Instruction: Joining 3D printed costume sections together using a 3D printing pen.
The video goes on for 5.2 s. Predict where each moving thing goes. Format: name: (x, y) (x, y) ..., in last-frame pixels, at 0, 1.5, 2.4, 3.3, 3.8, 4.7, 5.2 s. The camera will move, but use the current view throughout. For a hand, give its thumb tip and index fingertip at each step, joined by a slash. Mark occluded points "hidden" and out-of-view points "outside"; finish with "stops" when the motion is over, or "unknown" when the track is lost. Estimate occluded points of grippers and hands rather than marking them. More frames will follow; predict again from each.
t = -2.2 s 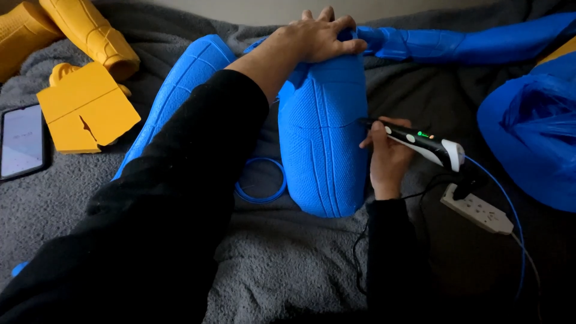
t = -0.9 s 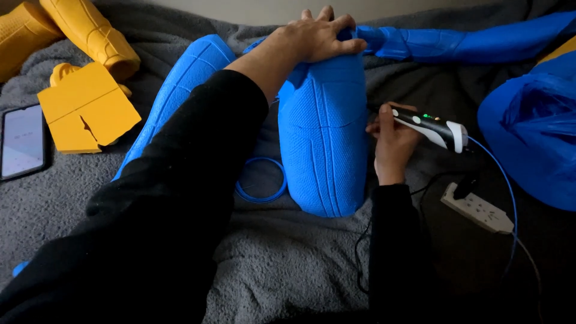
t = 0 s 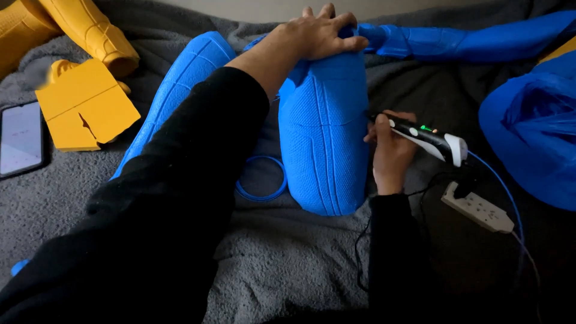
black and white 3D printing pen: (423, 137) (368, 159) (365, 166) (391, 157) (388, 157) (380, 146) (375, 150)
right hand: (381, 117)/(384, 114) (333, 138)/(344, 133) (334, 140)/(346, 136) (354, 135)/(364, 130) (348, 135)/(358, 131) (339, 132)/(350, 128) (337, 133)/(346, 131)

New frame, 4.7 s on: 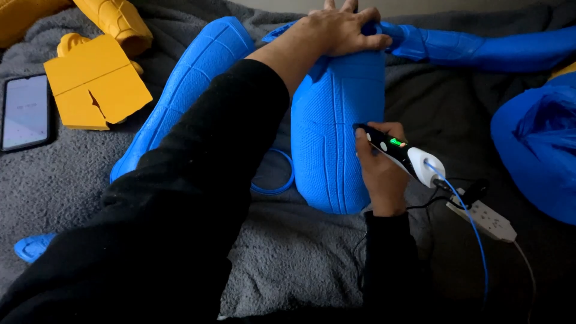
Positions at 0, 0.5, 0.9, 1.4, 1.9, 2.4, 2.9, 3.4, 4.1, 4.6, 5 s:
black and white 3D printing pen: (400, 149) (395, 153) (392, 154) (396, 155) (388, 158) (376, 160) (371, 163) (366, 171) (369, 166) (369, 158) (376, 157)
left hand: (386, 50)/(379, 17) (386, 47)/(378, 17) (386, 47)/(377, 16) (380, 50)/(386, 28) (386, 46)/(373, 15) (386, 46)/(375, 13) (387, 49)/(379, 17) (384, 52)/(386, 24) (387, 50)/(377, 18) stops
right hand: (359, 132)/(370, 129) (357, 133)/(366, 132) (355, 132)/(365, 130) (359, 133)/(369, 131) (352, 134)/(363, 132) (344, 136)/(355, 131) (340, 136)/(353, 132) (338, 139)/(353, 136) (340, 138)/(352, 136) (336, 135)/(347, 136) (343, 135)/(353, 134)

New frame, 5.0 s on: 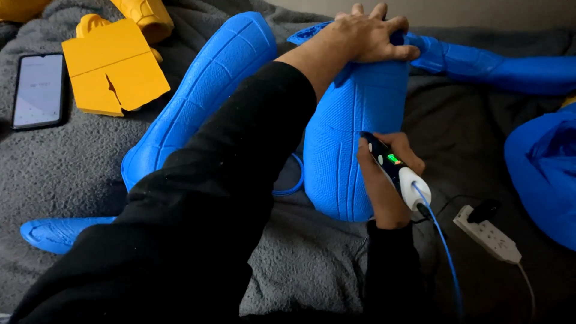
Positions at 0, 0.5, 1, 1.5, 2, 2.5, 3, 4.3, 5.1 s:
black and white 3D printing pen: (395, 167) (386, 168) (393, 171) (385, 173) (385, 177) (389, 178) (381, 184) (375, 190) (374, 187)
right hand: (363, 141)/(373, 141) (356, 142)/(367, 143) (361, 144)/(374, 143) (355, 144)/(367, 144) (357, 145)/(371, 147) (361, 146)/(374, 144) (359, 148)/(375, 147) (358, 156)/(373, 153) (356, 153)/(370, 152)

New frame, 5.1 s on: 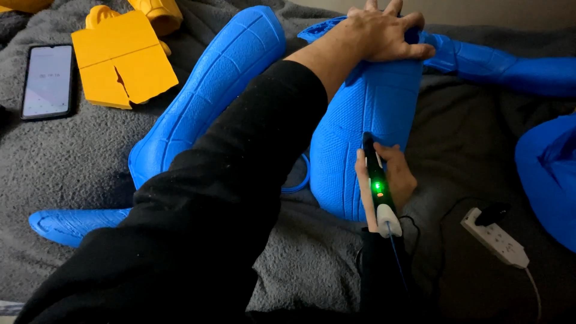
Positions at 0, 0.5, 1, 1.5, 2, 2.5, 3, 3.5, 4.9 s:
black and white 3D printing pen: (378, 185) (385, 187) (394, 190) (390, 188) (393, 189) (414, 188) (414, 190) (432, 190) (438, 193)
right hand: (362, 151)/(376, 150) (369, 153)/(385, 151) (375, 152)/(391, 155) (371, 152)/(388, 156) (373, 149)/(387, 155) (393, 152)/(403, 156) (390, 153)/(402, 156) (402, 151)/(411, 155) (410, 154)/(418, 156)

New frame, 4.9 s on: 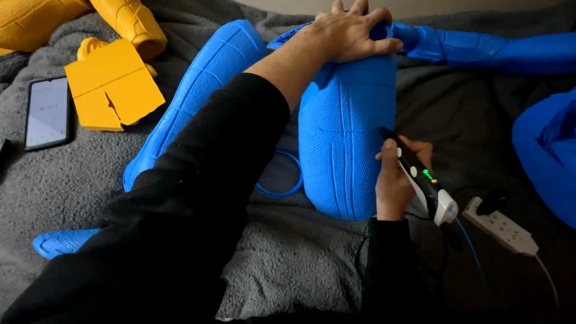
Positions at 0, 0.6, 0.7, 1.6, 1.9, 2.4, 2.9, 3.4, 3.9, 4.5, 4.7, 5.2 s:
right hand: (387, 142)/(398, 143) (387, 141)/(398, 142) (386, 141)/(396, 142) (382, 145)/(394, 144) (378, 145)/(389, 146) (380, 145)/(389, 145) (386, 141)/(397, 140) (379, 144)/(389, 144) (380, 143)/(388, 147) (383, 142)/(393, 143) (376, 143)/(388, 145) (374, 146)/(385, 148)

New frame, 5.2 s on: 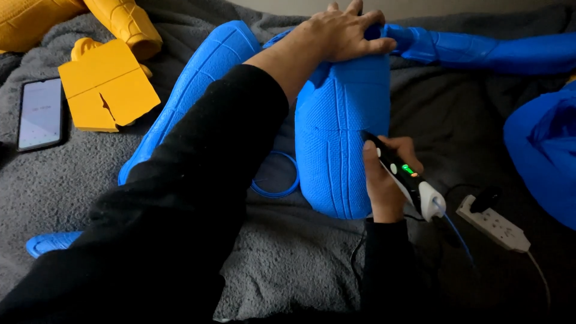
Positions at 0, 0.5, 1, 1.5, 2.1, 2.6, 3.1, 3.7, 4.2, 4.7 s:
black and white 3D printing pen: (405, 174) (430, 173) (399, 133) (402, 125) (413, 138) (412, 137) (405, 140) (417, 144) (426, 154) (407, 175)
wide blue printed thigh section: (342, 131) (345, 127) (336, 127) (340, 112) (343, 106) (339, 110) (323, 107) (330, 132) (345, 135) (362, 123)
left hand: (391, 49)/(379, 17) (399, 49)/(388, 3) outside (292, 75)/(300, 88) (300, 80)/(305, 69) (295, 84)/(302, 86) (280, 86)/(275, 60) (282, 148)/(290, 80) (309, 121)/outside (344, 120)/outside
right hand: (369, 144)/(380, 146) (407, 135)/(414, 123) (359, 139)/(393, 95) (366, 126)/(391, 96) (391, 131)/(381, 107) (387, 131)/(378, 111) (374, 120)/(393, 99) (381, 119)/(405, 102) (401, 118)/(432, 105) (383, 126)/(438, 118)

